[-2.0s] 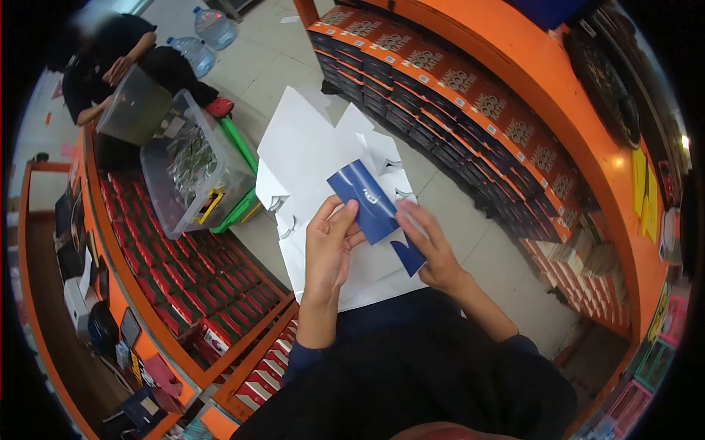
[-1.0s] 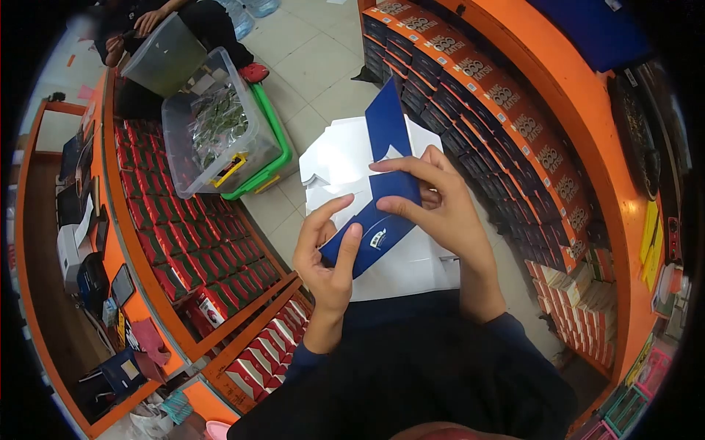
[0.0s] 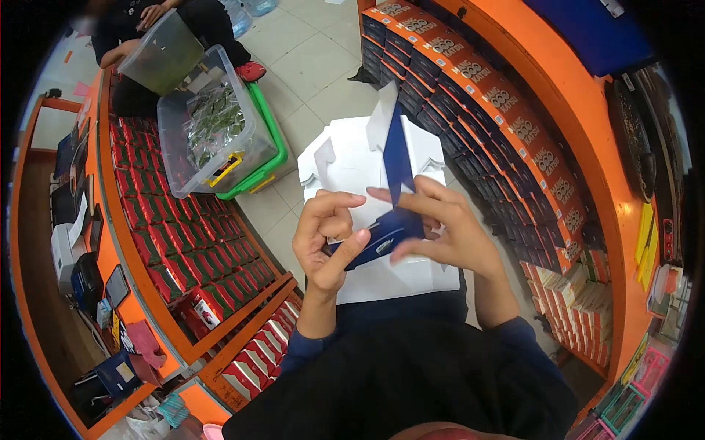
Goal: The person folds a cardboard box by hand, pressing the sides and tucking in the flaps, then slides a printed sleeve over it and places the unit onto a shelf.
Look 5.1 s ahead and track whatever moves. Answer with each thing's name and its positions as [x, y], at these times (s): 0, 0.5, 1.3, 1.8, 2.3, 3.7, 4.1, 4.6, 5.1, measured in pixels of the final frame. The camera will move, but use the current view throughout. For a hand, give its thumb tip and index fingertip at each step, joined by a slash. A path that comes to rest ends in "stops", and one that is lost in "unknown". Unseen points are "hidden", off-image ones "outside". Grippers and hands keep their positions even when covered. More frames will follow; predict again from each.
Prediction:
orange and blue cardboard box: [380, 198] [378, 187] [362, 190] [358, 188] [348, 175] [385, 218] [386, 204] [386, 208] [401, 176]
left hand: [365, 232]/[354, 196] [403, 262]/[400, 190] [377, 223]/[378, 215] [372, 226]/[371, 215] [358, 202]/[351, 178] [343, 201]/[328, 181] [334, 221]/[335, 196] [371, 236]/[366, 191] [404, 223]/[376, 172]
right hand: [393, 254]/[378, 199] [432, 194]/[446, 131] [411, 213]/[411, 202] [408, 224]/[394, 209] [371, 237]/[366, 219] [440, 189]/[464, 137] [443, 197]/[429, 171] [412, 234]/[398, 169] [414, 225]/[469, 155]

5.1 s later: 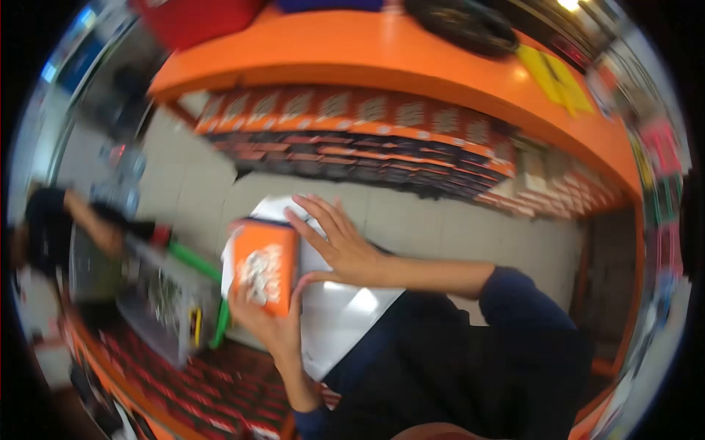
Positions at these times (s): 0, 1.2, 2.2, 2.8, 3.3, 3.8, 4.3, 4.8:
orange and blue cardboard box: hidden [278, 260] [272, 297] [250, 300] [252, 264] [244, 270] [247, 285] [241, 285]
left hand: [303, 289]/[250, 276] [298, 271]/[299, 273] [268, 319]/[247, 308] [264, 319]/[227, 295] [268, 318]/[200, 291] [283, 297]/[266, 278] [276, 300]/[272, 293] [283, 303]/[279, 298]
right hand: [304, 288]/[289, 212] [447, 175]/[437, 170] [278, 267]/[268, 239] [294, 321]/[261, 292] [322, 280]/[282, 211] [296, 270]/[270, 231] [310, 282]/[303, 276] [296, 288]/[251, 265]

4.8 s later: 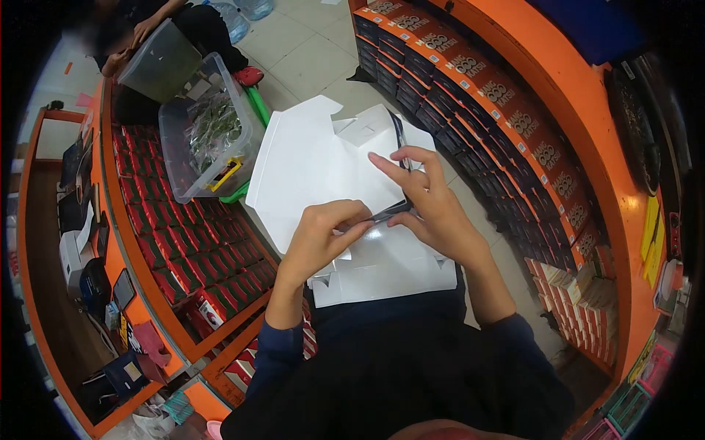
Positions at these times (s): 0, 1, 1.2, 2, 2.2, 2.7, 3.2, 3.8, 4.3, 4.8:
orange and blue cardboard box: [342, 176] [322, 205] [326, 172] [352, 234] [346, 248] [362, 211] [361, 215] [361, 186] [363, 195] [368, 199]
left hand: [367, 223]/[365, 215] [385, 224]/[390, 200] [390, 215]/[387, 181] [353, 299]/[363, 290] [354, 317]/[357, 311] [324, 262]/[329, 259] [300, 211]/[292, 178] [303, 201]/[311, 171] [324, 212]/[326, 186] [361, 236]/[364, 187]
right hand: [392, 220]/[380, 167] [412, 211]/[483, 115] [402, 217]/[450, 150] [499, 160]/[499, 129] [453, 151]/[449, 117] [502, 120]/[496, 146] [406, 169]/[395, 153] [432, 168]/[418, 138] [420, 197]/[416, 173] [402, 235]/[371, 168]

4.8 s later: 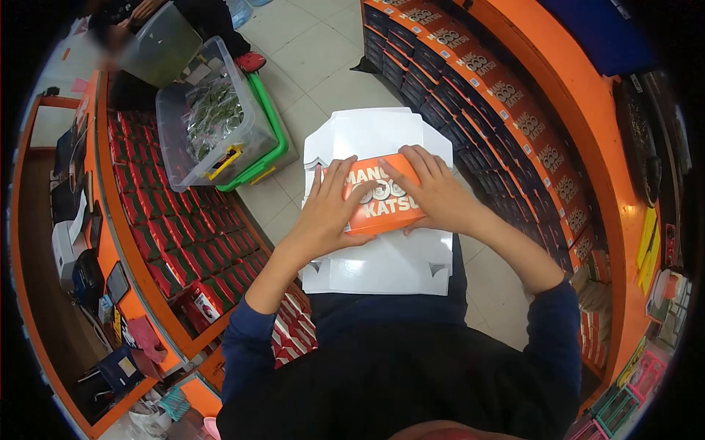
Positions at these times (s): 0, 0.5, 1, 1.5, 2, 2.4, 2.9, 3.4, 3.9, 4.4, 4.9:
orange and blue cardboard box: [383, 196] [384, 170] [423, 26] outside stops
orange and blue cardboard box: hidden hidden [373, 197] [373, 197] [373, 197] [377, 198] [375, 205] [375, 204] [374, 202] [383, 189] [374, 168]
left hand: [370, 232]/[377, 182] [371, 214]/[366, 157] [463, 230]/[457, 186] [455, 223]/[449, 194] [449, 223]/[436, 196] [405, 218]/[403, 220] [417, 217]/[414, 211] [443, 224]/[410, 211] [406, 218]/[405, 213] [413, 212]/[420, 207] [409, 197]/[402, 175]
right hand: [411, 233]/[385, 163] [408, 215]/[399, 142] [423, 30]/[435, 35] outside/[401, 7] [390, 61]/[381, 67] [467, 215]/[453, 197] [413, 236]/[438, 194] [430, 241]/[436, 198] [446, 235]/[463, 191] [499, 279]/[466, 224] [424, 254]/[439, 203]

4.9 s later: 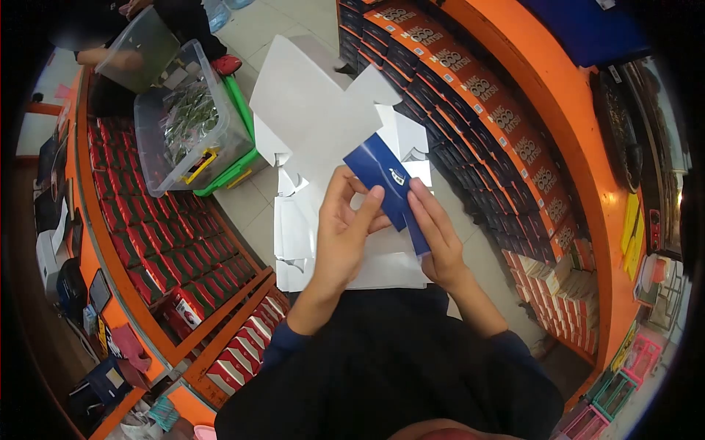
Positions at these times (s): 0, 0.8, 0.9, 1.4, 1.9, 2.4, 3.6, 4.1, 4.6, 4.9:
orange and blue cardboard box: [347, 165] [362, 186] [351, 189] [361, 189] [377, 182] [321, 154] [315, 175] [323, 163] [323, 134] [321, 184]
left hand: [378, 187]/[371, 167] [324, 218]/[303, 188] [321, 219]/[298, 181] [327, 215]/[312, 178] [327, 219]/[274, 160] [344, 207]/[340, 185] [348, 221]/[350, 207] [333, 198]/[328, 181] [369, 198]/[345, 157] [398, 241]/[401, 200]
right hand: [398, 246]/[410, 193] [355, 183]/[363, 138] [342, 203]/[344, 156] [359, 191]/[367, 160] [390, 239]/[379, 176] [412, 178]/[465, 132] [372, 221]/[346, 186] [382, 193]/[368, 179] [380, 225]/[376, 210] [394, 246]/[522, 137]

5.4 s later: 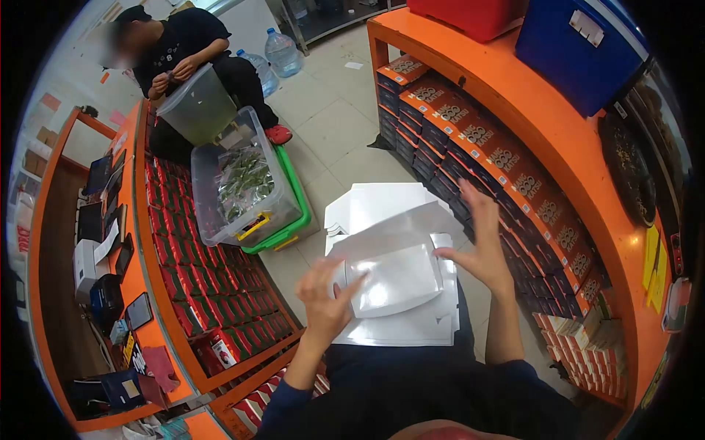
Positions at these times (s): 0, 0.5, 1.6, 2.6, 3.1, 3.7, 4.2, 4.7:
orange and blue cardboard box: [391, 264] [393, 272] [392, 257] [439, 120] [426, 83] stops
orange and blue cardboard box: hidden hidden hidden [385, 261] [385, 261] [389, 236] [402, 219] [406, 258]
left hand: [336, 288]/[348, 271] [359, 260]/[341, 233] [383, 288]/[377, 236] [456, 272]/[442, 233] [455, 275]/[443, 244] [411, 259]/[418, 253] [453, 280]/[451, 258] [390, 288]/[371, 255]
right hand: [444, 232]/[469, 182] [436, 249]/[447, 217] [415, 272]/[419, 223] [439, 129]/[456, 135] [428, 95]/[432, 103] [468, 301]/[444, 249] [465, 270]/[473, 228] [405, 282]/[410, 245]

